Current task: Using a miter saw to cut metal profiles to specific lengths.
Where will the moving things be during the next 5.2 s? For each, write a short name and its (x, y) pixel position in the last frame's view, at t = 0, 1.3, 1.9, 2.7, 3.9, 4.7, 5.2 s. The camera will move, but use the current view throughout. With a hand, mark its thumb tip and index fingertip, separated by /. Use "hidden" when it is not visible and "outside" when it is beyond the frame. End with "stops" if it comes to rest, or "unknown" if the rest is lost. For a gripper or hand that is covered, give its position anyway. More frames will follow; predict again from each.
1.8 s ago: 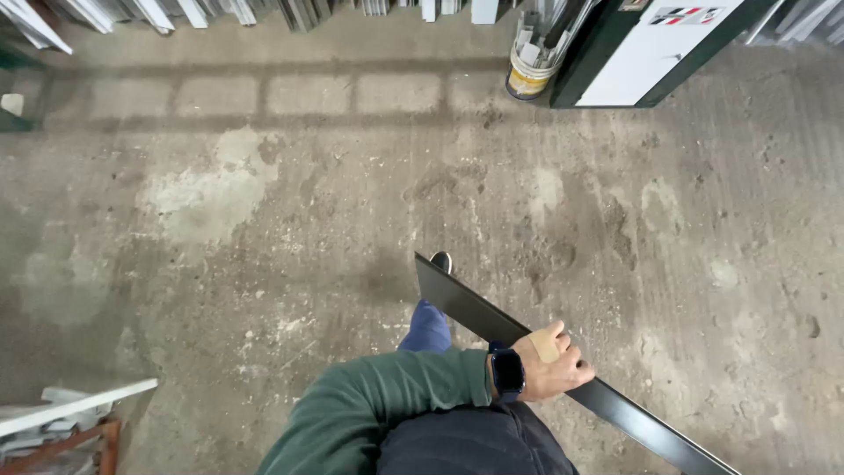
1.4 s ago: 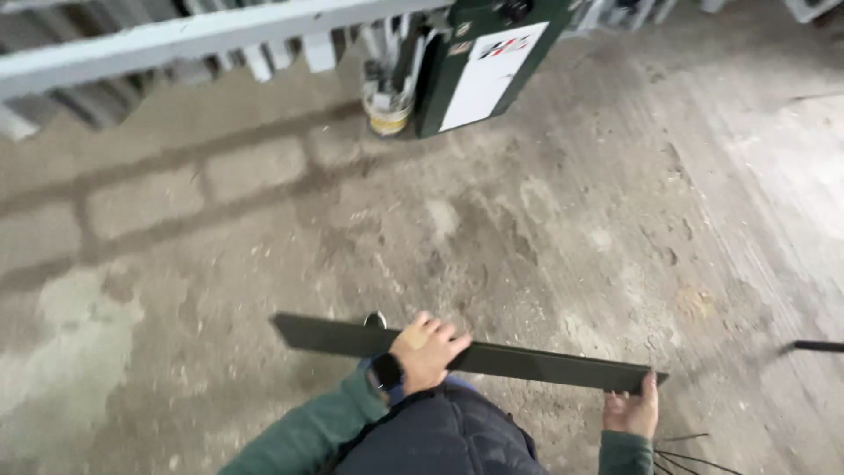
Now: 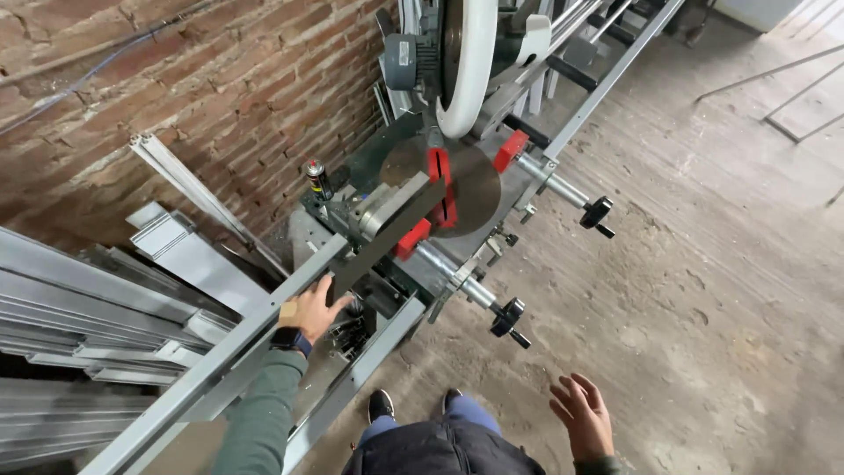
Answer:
dark metal profile with mitered end: (323, 297) (342, 284) (329, 301) (325, 304) (321, 314) stops
miter saw head with white guard and lever: (464, 46) (464, 46) (464, 46) hidden (436, 120) stops
left hand: (348, 298)/(328, 278) (379, 269)/(363, 260) (375, 273)/(360, 263) stops
right hand: (577, 388)/(572, 377) (573, 322)/(567, 312) unknown

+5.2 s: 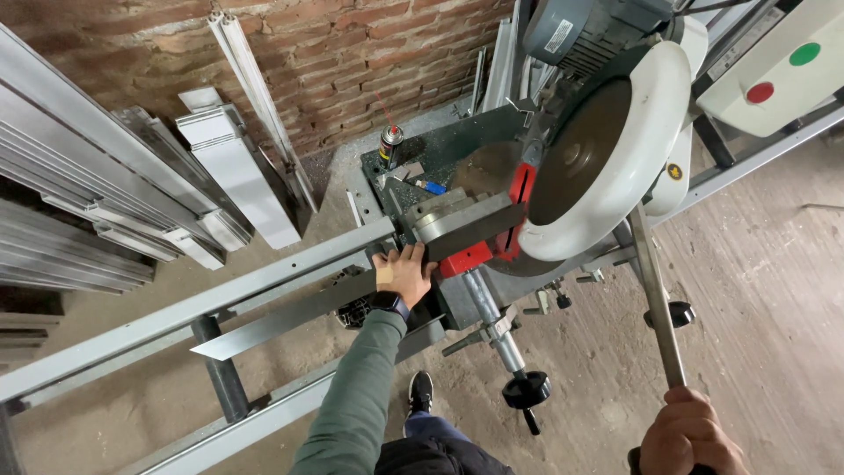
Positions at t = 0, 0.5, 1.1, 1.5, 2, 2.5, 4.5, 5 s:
dark metal profile with mitered end: (363, 284) (364, 281) (365, 280) (363, 279) (361, 276) (368, 275) (205, 402) (213, 404)
miter saw head with white guard and lever: (607, 148) (599, 149) (598, 156) (589, 158) (585, 162) (597, 167) (620, 100) (620, 100)
left hand: (431, 264)/(419, 244) (429, 263)/(417, 244) (430, 263)/(417, 245) (428, 262)/(416, 243) (429, 260)/(416, 240) (436, 257)/(421, 237) (282, 376)/(276, 357) (295, 379)/(293, 363)
right hand: (680, 423)/(679, 446) (658, 419)/(656, 440) (641, 428)/(639, 440) (616, 413)/(618, 432) (584, 416)/(592, 435) (568, 412)/(578, 430) (521, 414)/(514, 405) unknown

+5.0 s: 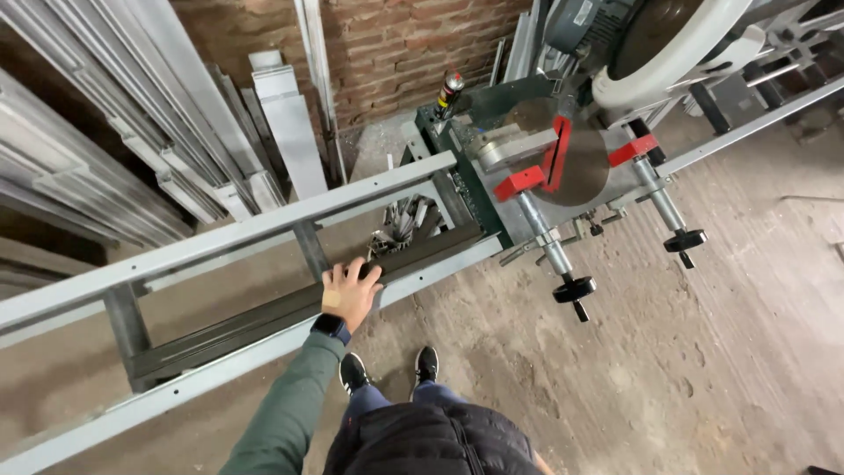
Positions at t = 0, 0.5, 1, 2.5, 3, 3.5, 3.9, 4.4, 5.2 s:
dark metal profile with mitered end: (314, 301) (329, 301) (195, 379) stops
yellow tape measure: hidden hidden (552, 369) outside outside outside outside outside outside
left hand: (379, 287)/(379, 272) (377, 296)/(370, 267) (373, 360)/(360, 341) (462, 470)/(473, 445) outside outside outside outside outside

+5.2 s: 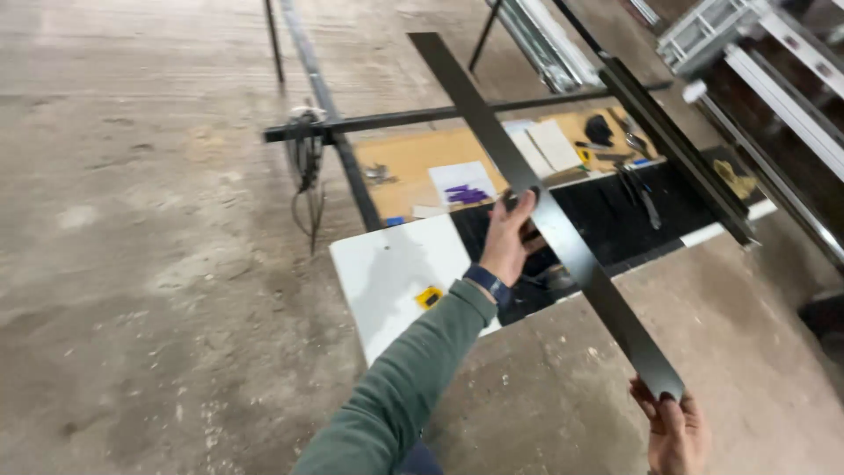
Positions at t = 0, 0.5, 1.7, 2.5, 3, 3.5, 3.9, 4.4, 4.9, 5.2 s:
dark metal profile with mitered end: (543, 214) outside outside hidden hidden hidden hidden hidden hidden hidden
left hand: (519, 196)/(519, 190) outside unknown
right hand: (663, 391)/(657, 372) (291, 388)/(275, 374) outside unknown

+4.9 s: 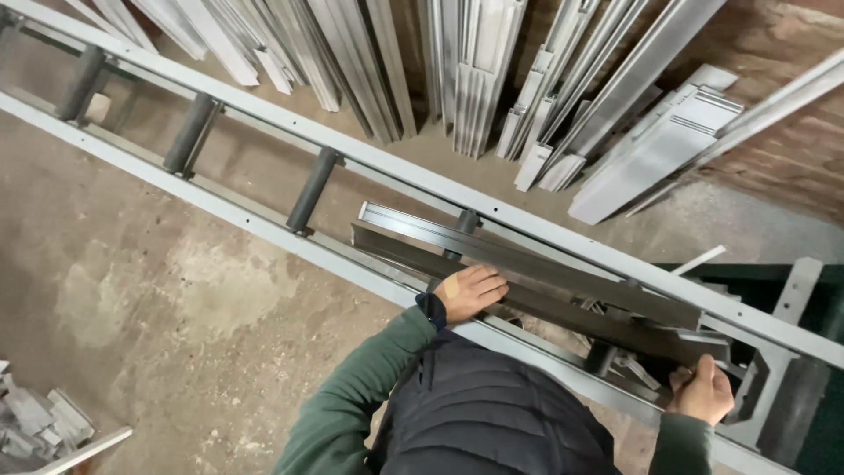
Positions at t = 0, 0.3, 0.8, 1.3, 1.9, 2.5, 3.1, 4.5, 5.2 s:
dark metal profile with mitered end: (527, 298) (533, 294) (527, 287) (531, 283) (534, 288) (510, 296) (519, 300) (532, 312) (512, 338)
dark metal profile with mitered end: (527, 263) (527, 263) (528, 265) (531, 259) (538, 264) (521, 274) (527, 280) (540, 290) (606, 359)
left hand: (487, 298)/(507, 286) (494, 283)/(507, 269) (433, 254)/(420, 232) (388, 231)/(376, 222) (388, 234)/(376, 225) (387, 243)/(378, 237) (386, 250)/(380, 241) (487, 285)/(487, 252) (511, 334)/(534, 295)
right hand: (714, 358)/(703, 363) (705, 351)/(716, 360) (630, 322)/(631, 306) (636, 315)/(637, 303) (636, 319)/(637, 305) (629, 343)/(632, 334) (569, 345)/(581, 306) (612, 376)/(644, 371) (649, 417)/(640, 403)

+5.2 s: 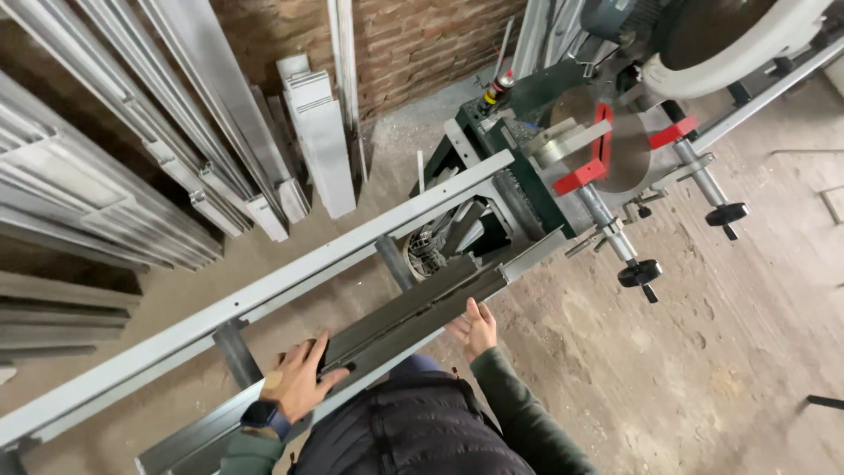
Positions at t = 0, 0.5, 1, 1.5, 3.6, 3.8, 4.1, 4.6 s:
dark metal profile with mitered end: (350, 372) (418, 270) (490, 209) (501, 201) (491, 206) (487, 206) (487, 212) (483, 214)
miter saw head with white guard and lever: (732, 37) (732, 37) (732, 37) (732, 37) (732, 37) (749, 35) (789, 30) (736, 62)
left hand: (344, 372)/(326, 328) (426, 290)/(406, 261) (491, 221)/(485, 202) (549, 198)/(535, 170) (538, 188)/(524, 180) (538, 189)/(523, 182) (541, 188)/(527, 180) (545, 191)/(530, 179)
right hand: (472, 298)/(464, 294) (553, 226)/(545, 210) (598, 282)/(586, 272) (651, 309)/(635, 299) unknown

